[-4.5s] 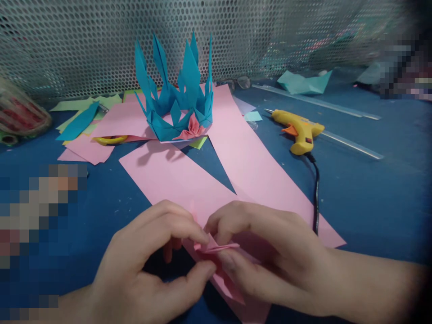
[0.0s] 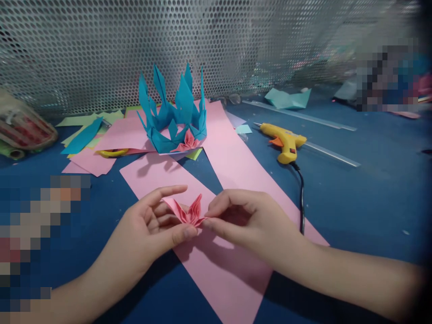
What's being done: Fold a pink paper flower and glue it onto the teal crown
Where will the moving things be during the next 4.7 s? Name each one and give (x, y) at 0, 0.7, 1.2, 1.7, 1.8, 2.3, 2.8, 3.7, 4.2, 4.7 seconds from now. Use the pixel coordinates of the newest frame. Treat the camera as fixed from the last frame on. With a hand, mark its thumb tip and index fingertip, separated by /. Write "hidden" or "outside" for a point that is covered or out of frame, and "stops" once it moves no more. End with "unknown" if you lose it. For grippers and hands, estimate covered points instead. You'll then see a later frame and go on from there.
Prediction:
pink folded paper flower: (190, 214) (188, 215) (193, 219) (192, 213) (193, 212) (197, 203) (198, 204) (198, 205) (201, 207) (204, 209)
left hand: (201, 222)/(185, 190) (200, 219)/(184, 191) (205, 225)/(186, 193) (200, 214)/(189, 186) (200, 214)/(188, 187) (205, 225)/(194, 227) (201, 216)/(196, 238) (203, 220)/(193, 235) (208, 223)/(199, 238) (199, 236)/(204, 240)
right hand: (200, 223)/(209, 225) (203, 231)/(213, 230) (204, 243)/(209, 232) (194, 242)/(206, 229) (194, 241)/(206, 232) (200, 229)/(204, 215) (198, 232)/(206, 231) (198, 227)/(201, 224) (206, 223)/(201, 225) (207, 236)/(200, 233)

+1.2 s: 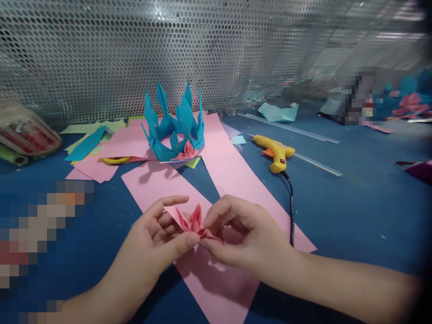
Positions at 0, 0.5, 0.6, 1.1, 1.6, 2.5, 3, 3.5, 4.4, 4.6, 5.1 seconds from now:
pink folded paper flower: (193, 223) (192, 217) (193, 217) (197, 208) (197, 209) (198, 210) (200, 211) (203, 214) (202, 219) stops
left hand: (204, 228)/(186, 199) (199, 218)/(188, 192) (199, 218)/(187, 194) (204, 228)/(193, 230) (200, 220)/(195, 241) (202, 223)/(193, 238) (207, 226)/(198, 241) (198, 239)/(203, 242) (189, 239)/(193, 247) (190, 239)/(193, 247) (188, 236)/(195, 240)
right hand: (202, 245)/(207, 234) (194, 243)/(204, 232) (194, 242)/(205, 235) (199, 232)/(203, 219) (197, 234)/(205, 233) (197, 230)/(200, 228) (204, 226)/(200, 228) (205, 238)/(200, 235) (207, 225)/(200, 232) (205, 225)/(196, 233) (211, 220)/(203, 227)

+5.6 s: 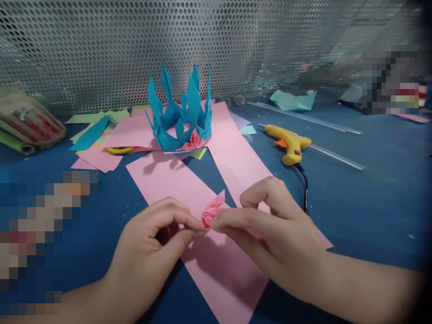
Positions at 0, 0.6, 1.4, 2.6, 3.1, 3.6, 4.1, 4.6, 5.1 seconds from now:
pink folded paper flower: (213, 212) (210, 237) (202, 220) (206, 221) (208, 225) (205, 226) (204, 230) (207, 225) (211, 234)
left hand: (188, 223)/(202, 235) (199, 218)/(198, 200) (196, 213)/(190, 195) (211, 232)/(198, 201) (207, 228)/(196, 204) (200, 227)/(195, 206) (204, 222)/(193, 200) (203, 232)/(201, 214) (206, 216)/(199, 212)
right hand: (226, 211)/(214, 223) (220, 247)/(221, 258) (210, 242)/(201, 240) (209, 232)/(202, 225) (218, 224)/(218, 219) (214, 230)/(211, 221) (208, 232)/(204, 234) (209, 225)/(218, 213) (212, 219)/(200, 225)

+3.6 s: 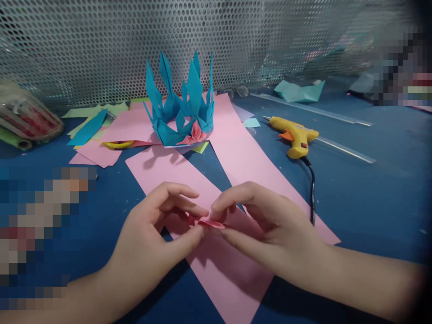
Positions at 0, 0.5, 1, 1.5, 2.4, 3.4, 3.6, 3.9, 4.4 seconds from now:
pink folded paper flower: (207, 222) (207, 226) (210, 221) (214, 230) (210, 218) (204, 207) (206, 207) (207, 202) (210, 213)
left hand: (202, 222)/(197, 201) (206, 217)/(195, 195) (205, 227)/(203, 209) (209, 211)/(201, 207) (197, 208)/(202, 209) (189, 207)/(178, 245) (188, 210)/(175, 247) (191, 206)/(182, 241) (193, 217)/(183, 247)
right hand: (217, 226)/(215, 217) (211, 228)/(206, 230) (212, 220)/(221, 208) (215, 214)/(203, 220) (206, 229)/(193, 223) (212, 211)/(215, 194) (211, 212)/(234, 212) (212, 209)/(224, 227) (222, 216)/(242, 239)

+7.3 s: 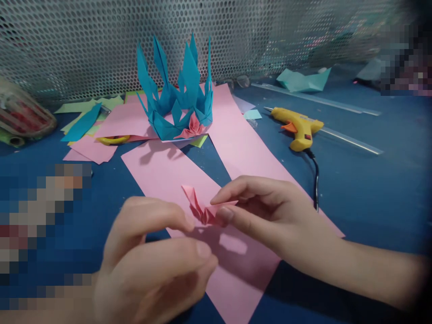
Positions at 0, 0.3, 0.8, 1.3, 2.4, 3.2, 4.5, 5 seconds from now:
pink folded paper flower: (205, 212) (205, 223) (205, 229) (209, 230) (206, 221) (205, 221) (214, 252) (219, 256)
left hand: (194, 241)/(196, 242) (198, 221)/(209, 212) (204, 230)/(212, 224) (195, 223)/(207, 231) (193, 219)/(205, 238) (191, 216)/(208, 222) (200, 227)/(222, 239) (205, 234)/(215, 239)
right hand: (212, 209)/(213, 210) (210, 225)/(213, 222) (215, 226)/(216, 231) (210, 241)/(213, 232) (219, 232)/(210, 238) (214, 228)/(211, 230) (220, 250)/(205, 244) (226, 250)/(208, 238)

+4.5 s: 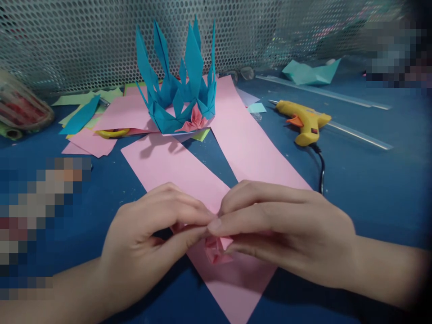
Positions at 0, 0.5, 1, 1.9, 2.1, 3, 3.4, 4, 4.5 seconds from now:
pink folded paper flower: (217, 247) (223, 250) (224, 258) (227, 264) (227, 265) (225, 272) (225, 276) (220, 274) (224, 261)
left hand: (202, 222)/(226, 234) (208, 229)/(218, 234) (200, 245)/(215, 244) (205, 242)/(216, 247) (209, 236)/(223, 245) (212, 241)/(225, 248) (214, 240)/(224, 254) (204, 243)/(214, 257) (205, 234)/(219, 242)
right hand: (224, 245)/(208, 238) (230, 245)/(211, 233) (232, 255)/(214, 244) (234, 261)/(219, 260) (234, 255)/(221, 257) (242, 263)/(218, 264) (238, 264)/(239, 279) (229, 255)/(220, 256) (236, 251)/(212, 234)

